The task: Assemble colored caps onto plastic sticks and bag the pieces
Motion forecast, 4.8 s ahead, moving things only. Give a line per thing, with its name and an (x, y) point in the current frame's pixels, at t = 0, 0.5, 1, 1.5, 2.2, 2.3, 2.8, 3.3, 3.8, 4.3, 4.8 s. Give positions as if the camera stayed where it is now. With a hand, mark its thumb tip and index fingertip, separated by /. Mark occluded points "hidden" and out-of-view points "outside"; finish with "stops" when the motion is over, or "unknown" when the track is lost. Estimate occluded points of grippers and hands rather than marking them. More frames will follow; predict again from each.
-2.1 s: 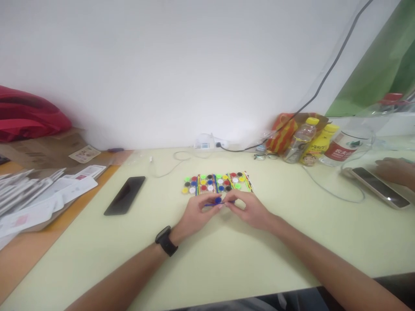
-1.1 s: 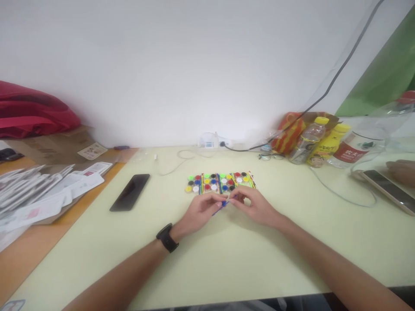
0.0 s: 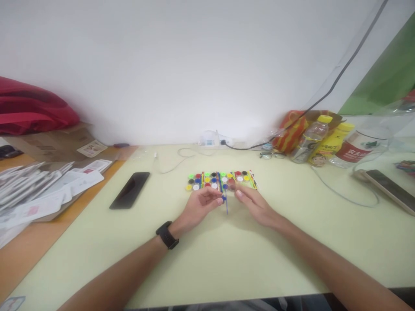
blue cap on blue stick: (224, 199) (225, 197) (222, 195) (229, 196) (232, 199) (233, 199) (236, 201) (235, 200) (235, 200) (272, 179) (272, 181)
left hand: (223, 201)/(222, 197) (221, 197)/(222, 193) (217, 194)/(222, 190) (220, 197)/(222, 192) (224, 203)/(225, 196) (224, 203)/(225, 196) (225, 205)/(227, 198) (225, 205)/(228, 199) (225, 201)/(229, 196) (226, 202)/(228, 206) (226, 204)/(229, 207)
right hand: (237, 194)/(237, 201) (234, 194)/(239, 200) (235, 191)/(239, 197) (242, 190)/(238, 185) (239, 203)/(239, 204) (239, 203)/(238, 205) (236, 205)/(235, 205) (236, 207)/(232, 203) (235, 203)/(233, 203) (274, 183)/(276, 185) (274, 185)/(276, 186)

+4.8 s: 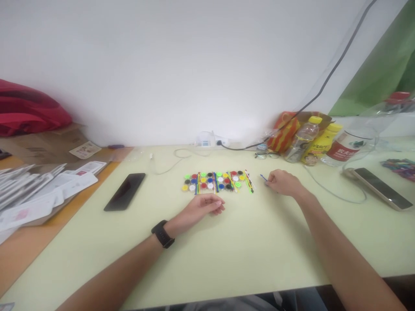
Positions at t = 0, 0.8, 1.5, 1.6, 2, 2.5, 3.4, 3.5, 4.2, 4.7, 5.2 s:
green plastic cap: (238, 185) (238, 185) (238, 185) (238, 185) (238, 185) (244, 185) (228, 212) (226, 211) (220, 208) stops
green plastic stick: (249, 182) (249, 180) (248, 178) (248, 180) (248, 180) (249, 180) (237, 201) (237, 199) (217, 207) (222, 208) (223, 206)
left hand: (222, 203)/(225, 206) (224, 204)/(226, 207) (223, 204)/(225, 208) (223, 205)/(225, 207) (223, 204)/(225, 207) (223, 204)/(225, 207) (229, 217)/(229, 213) (228, 215)/(226, 212) (228, 211)/(230, 203) stops
right hand: (270, 184)/(272, 185) (251, 184)/(249, 187) (251, 183)/(247, 177) (251, 186)/(246, 183) (253, 187)/(248, 186) (255, 187)/(256, 188) (241, 203)/(239, 204) (237, 201)/(237, 201) (228, 208)/(226, 207) (231, 210)/(230, 213) (231, 209)/(230, 211)

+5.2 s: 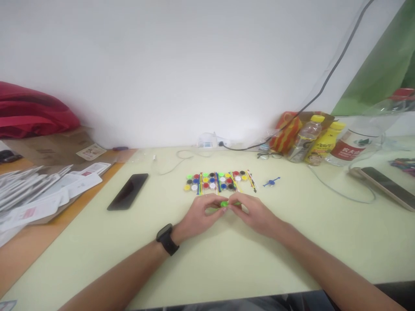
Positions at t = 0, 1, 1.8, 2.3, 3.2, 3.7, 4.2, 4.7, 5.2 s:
left hand: (228, 209)/(232, 205) (227, 210)/(230, 209) (225, 204)/(223, 199) (220, 197)/(223, 196) (223, 200)/(225, 197) (226, 205)/(228, 201) (223, 200)/(223, 197) (226, 206)/(228, 201) (223, 202)/(225, 198)
right hand: (233, 208)/(232, 210) (235, 205)/(234, 208) (236, 201)/(254, 213) (236, 196)/(246, 206) (234, 204)/(231, 198) (233, 205)/(230, 196) (236, 202)/(251, 215) (230, 205)/(233, 207) (238, 199)/(236, 189)

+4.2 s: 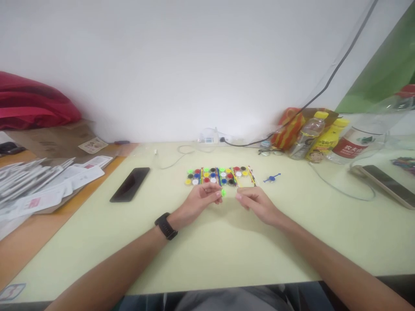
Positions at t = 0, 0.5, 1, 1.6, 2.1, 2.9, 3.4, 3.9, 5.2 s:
green plastic cap: (223, 194) (227, 197) (225, 195) (227, 197) (228, 198) (227, 197) (228, 198) (227, 199) (287, 184)
green plastic stick: (224, 196) (226, 201) (226, 199) (227, 201) (227, 204) (227, 200) (227, 205) (231, 197) (294, 181)
left hand: (223, 194)/(223, 191) (226, 199)/(228, 194) (223, 195)/(225, 192) (226, 198)/(227, 196) (227, 200)/(229, 197) (226, 198)/(227, 195) (227, 200)/(229, 194) (230, 205)/(233, 196) (231, 207)/(231, 205)
right hand: (236, 195)/(250, 208) (230, 198)/(233, 200) (238, 192)/(236, 183) (230, 200)/(235, 201) (232, 197)/(233, 195) (231, 199)/(236, 200) (229, 200)/(232, 197) (228, 203)/(227, 194) (286, 187)/(287, 187)

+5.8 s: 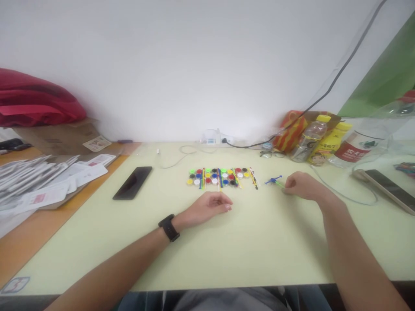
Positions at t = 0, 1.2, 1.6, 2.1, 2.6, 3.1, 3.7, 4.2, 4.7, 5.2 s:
green plastic stick: (280, 184) (288, 191) stops
yellow plastic cap: (246, 175) (246, 175) (246, 175) (246, 175) (246, 175) (246, 175) (246, 175) (250, 179) (232, 214) (226, 203)
yellow plastic stick: (253, 178) (253, 178) (253, 178) (253, 178) (253, 178) (258, 175) (259, 176) (260, 177) (245, 206) (235, 200)
left hand: (233, 209)/(232, 207) (233, 208)/(234, 208) (234, 208)/(233, 208) (234, 208)/(233, 208) (234, 208)/(233, 208) (234, 208)/(233, 208) (234, 208)/(233, 208) (234, 208)/(233, 208) (236, 220)/(233, 208) (233, 209)/(233, 203)
right hand: (285, 191)/(290, 193) (243, 190)/(238, 188) (248, 181)/(243, 176) (255, 178)/(251, 177) (255, 176)/(253, 178) (256, 173)/(255, 175) (260, 174)/(256, 175) (260, 178)/(259, 181) (247, 206)/(243, 210) (240, 198)/(237, 201)

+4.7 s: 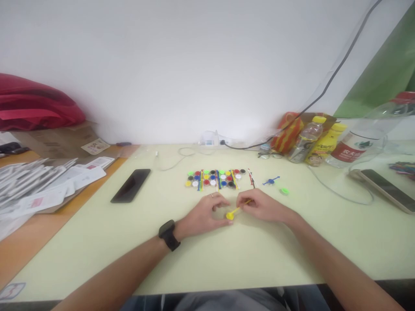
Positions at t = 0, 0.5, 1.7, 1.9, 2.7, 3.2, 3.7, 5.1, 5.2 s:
yellow plastic cap: (230, 216) (224, 204) (225, 206) (226, 206) (225, 205) (226, 206) (226, 207) (226, 201) (226, 201)
yellow plastic stick: (240, 207) (229, 202) (230, 207) (230, 207) (230, 205) (226, 208) stops
left hand: (233, 222)/(231, 210) (231, 211)/(231, 205) (232, 210)/(232, 206) (231, 210)/(231, 208) (231, 211)/(229, 203) (227, 206)/(226, 203) (227, 208)/(226, 206) (225, 200)/(227, 196) (225, 200)/(227, 197)
right hand: (245, 207)/(241, 212) (238, 199)/(235, 203) (230, 211)/(231, 207) (232, 206)/(230, 206) (240, 198)/(234, 202) (238, 199)/(234, 202) (240, 197)/(235, 202) (235, 201)/(230, 183) (236, 202)/(231, 183)

